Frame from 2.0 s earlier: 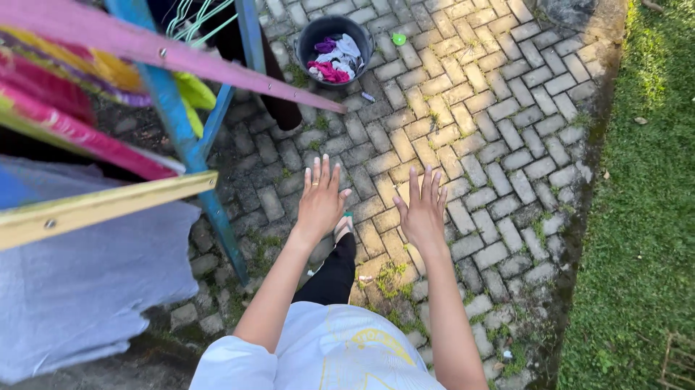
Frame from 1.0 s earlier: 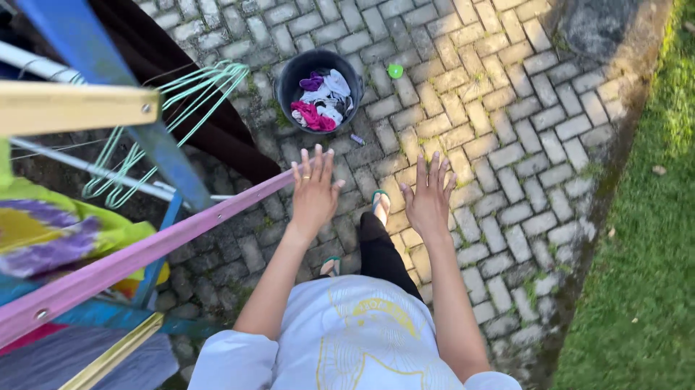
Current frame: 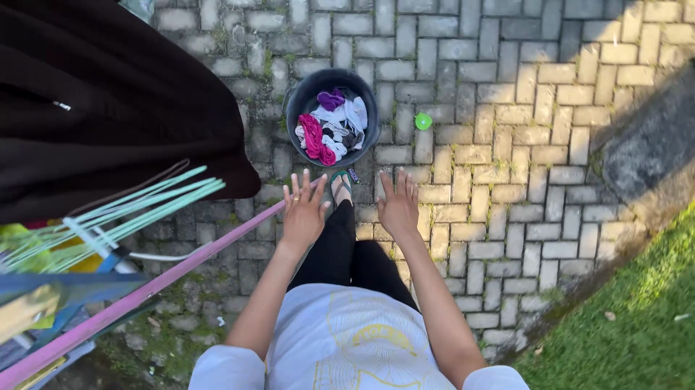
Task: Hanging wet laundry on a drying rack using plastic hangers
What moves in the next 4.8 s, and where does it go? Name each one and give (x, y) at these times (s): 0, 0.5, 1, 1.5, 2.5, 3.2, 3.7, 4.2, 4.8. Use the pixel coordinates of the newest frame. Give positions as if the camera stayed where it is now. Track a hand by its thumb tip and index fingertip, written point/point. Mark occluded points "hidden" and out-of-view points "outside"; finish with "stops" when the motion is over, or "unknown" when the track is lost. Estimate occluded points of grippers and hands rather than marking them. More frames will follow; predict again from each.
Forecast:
small white pants with pastel waistband: (351, 113) (351, 113) (351, 113) (353, 115) (323, 79) (348, 65) (326, 151) (288, 185) (259, 246)
left hand: (330, 203)/(324, 175) (330, 144)/(320, 126) (337, 137)/(327, 125) (331, 140)/(322, 132) (325, 104)/(317, 87) (303, 101)/(293, 71) (299, 174)/(305, 160) (276, 209)/(279, 215) (246, 281)/(246, 277)
right hand: (379, 201)/(383, 174) (371, 142)/(372, 125) (358, 128)/(353, 119) (348, 129)/(350, 125) (345, 82)/(347, 72) (374, 27)/(354, 9) (345, 69)/(326, 64) (274, 160)/(258, 160) (234, 204)/(235, 205)

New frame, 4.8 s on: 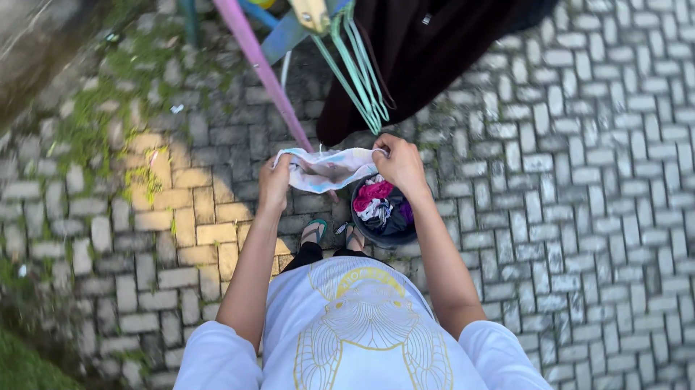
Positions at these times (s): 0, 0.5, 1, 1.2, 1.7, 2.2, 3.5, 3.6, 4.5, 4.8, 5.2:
small white pants with pastel waistband: (330, 169) (303, 180) (281, 205) (276, 208) (262, 206) (218, 245) (92, 279) (76, 255) outside outside outside
mint green hanger: hidden hidden (351, 68) (359, 77) (349, 143) (269, 191) (50, 254) (22, 233) outside outside outside
left hand: (290, 156)/(291, 155) (278, 168)/(279, 166) (249, 184)/(250, 183) (245, 184)/(245, 182) (235, 181)/(236, 179) (170, 199)/(173, 197) (19, 297)/(7, 291) (20, 265)/(15, 261) outside outside outside
right hand: (377, 153)/(375, 153) (348, 71)/(356, 67) (350, 53)/(353, 45) (362, 44)/(357, 45) (358, 148)/(353, 167) (285, 177)/(285, 205) (49, 250)/(88, 236) (14, 236)/(53, 223) outside outside outside

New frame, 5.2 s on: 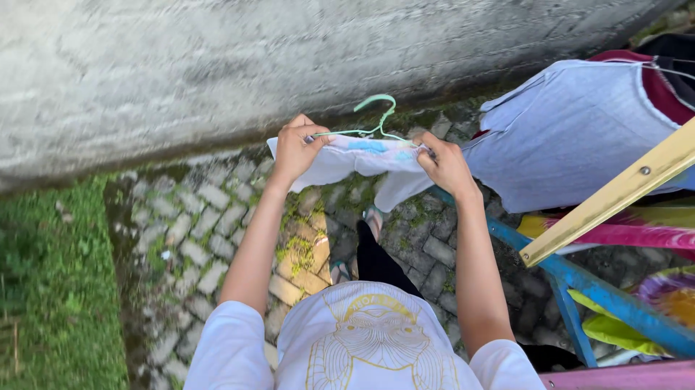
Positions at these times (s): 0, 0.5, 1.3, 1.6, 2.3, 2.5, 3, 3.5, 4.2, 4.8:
small white pants with pastel waistband: (356, 161) (438, 107) (513, 42) (570, 16) outside outside outside (547, 15) (512, 163) (547, 197)
mint green hanger: (371, 133) (464, 63) outside outside outside outside outside outside (609, 158) (642, 188)
left hand: (334, 136)/(330, 134) (423, 43)/(419, 26) outside outside outside outside outside outside (614, 63)/(615, 66) (641, 111)/(632, 102)
right hand: (422, 152)/(415, 147) (483, 87)/(481, 89) outside outside outside outside outside outside (586, 202)/(609, 180) (623, 228)/(655, 208)

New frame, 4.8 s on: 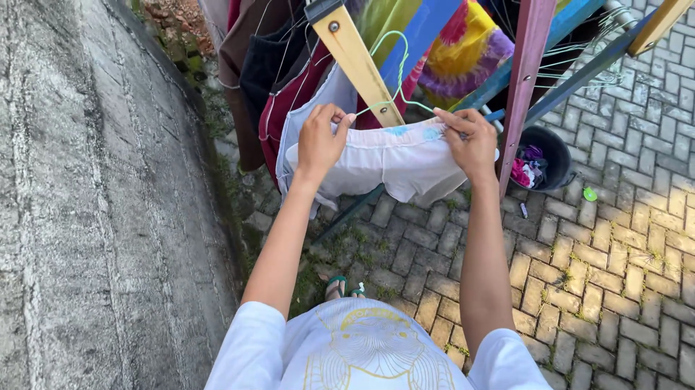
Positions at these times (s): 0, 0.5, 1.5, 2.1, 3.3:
small white pants with pastel waistband: (389, 160) (392, 174) (377, 163) (378, 170) (378, 170)
mint green hanger: (395, 104) (391, 123) (382, 125) (382, 134) (382, 134)
left hand: (354, 117)/(342, 122) (352, 131)/(357, 126) (358, 177)/(359, 163) (396, 193)/(399, 183) (571, 283)/(581, 253)
right hand: (450, 128)/(438, 111) (437, 146)/(425, 131) (414, 183)/(428, 169) (440, 210)/(458, 200) (588, 291)/(619, 285)

